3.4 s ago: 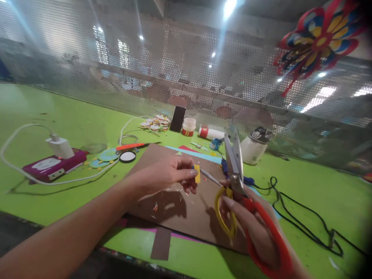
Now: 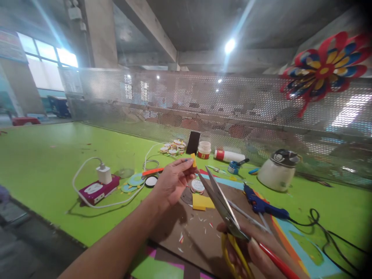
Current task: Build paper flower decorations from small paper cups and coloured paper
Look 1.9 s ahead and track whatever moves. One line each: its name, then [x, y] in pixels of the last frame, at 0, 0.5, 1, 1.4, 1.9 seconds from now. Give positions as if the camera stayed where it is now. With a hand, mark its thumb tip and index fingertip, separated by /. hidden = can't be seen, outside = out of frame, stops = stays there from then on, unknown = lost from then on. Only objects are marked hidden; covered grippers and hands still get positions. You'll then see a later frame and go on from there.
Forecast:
red and yellow handled scissors: hidden hidden [244, 220] [268, 204] [264, 203]
small yellow paper piece: [193, 160] [197, 161] [203, 162] [233, 200] [245, 220]
left hand: [196, 161]/[193, 162] [200, 162]/[198, 164] [203, 170]/[203, 166] [224, 199]/[234, 200] [236, 216]/[247, 211]

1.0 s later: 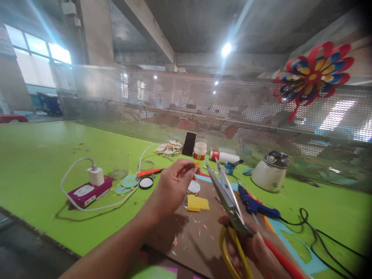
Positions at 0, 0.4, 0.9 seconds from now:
red and yellow handled scissors: [237, 222] [260, 205] [256, 204]
small yellow paper piece: [198, 164] [226, 202] [238, 222]
left hand: [197, 171]/[198, 168] [217, 201]/[227, 201] [230, 217]/[240, 213]
right hand: [249, 225]/[220, 221] [251, 214]/[241, 203] [241, 216]/[236, 201]

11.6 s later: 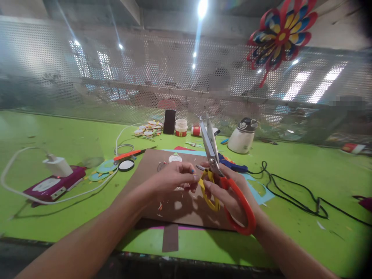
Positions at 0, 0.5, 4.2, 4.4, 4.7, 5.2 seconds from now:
red and yellow handled scissors: [215, 168] [215, 174] [210, 178] [214, 171] [215, 178] [229, 188]
left hand: [204, 179]/[197, 182] [201, 187]/[197, 188] unknown
right hand: [207, 184]/[202, 167] [209, 189]/[200, 171] [201, 181]/[199, 177] [205, 172]/[205, 165] [219, 183]/[217, 174] [237, 196]/[237, 186]

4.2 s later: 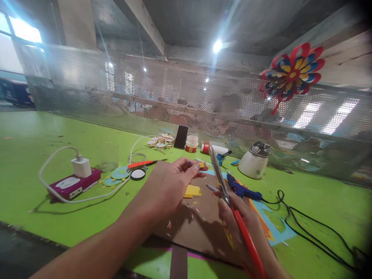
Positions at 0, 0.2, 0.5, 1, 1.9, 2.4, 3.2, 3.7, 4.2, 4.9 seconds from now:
red and yellow handled scissors: [227, 200] [229, 193] [229, 202] [245, 218] [251, 223] stops
small yellow paper piece: hidden hidden hidden hidden [205, 222] [204, 196] [207, 190] [209, 202] [203, 192] hidden
right hand: [218, 201]/[213, 197] [219, 193]/[218, 186] [232, 208]/[230, 197] [254, 226]/[252, 215] [204, 219]/[209, 225] [206, 202]/[207, 201] [207, 197]/[208, 201] [209, 196]/[210, 204] [207, 198]/[209, 203] [183, 178]/[185, 168]

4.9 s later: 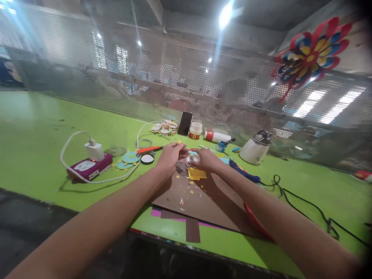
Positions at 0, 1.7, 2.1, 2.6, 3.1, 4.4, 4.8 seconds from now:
small yellow paper piece: hidden hidden hidden [202, 159] hidden [199, 181] [200, 181]
white cup ring with green paper leaf: hidden [191, 164] [195, 166] [204, 179] [209, 193] [203, 182] [203, 181]
round white and red paper cup base: [193, 159] [210, 169] [211, 180] [216, 181] hidden hidden hidden
left hand: [187, 144]/[185, 146] [192, 153]/[191, 154] [196, 153]/[195, 155] [209, 164]/[206, 165] [219, 177]/[220, 178] [203, 158]/[209, 170] [207, 160]/[209, 170]
right hand: [191, 163]/[191, 154] [210, 169]/[208, 160] [210, 173]/[210, 170] [219, 164]/[217, 169] [212, 169]/[214, 173] [213, 172]/[213, 181] [210, 176]/[208, 180]

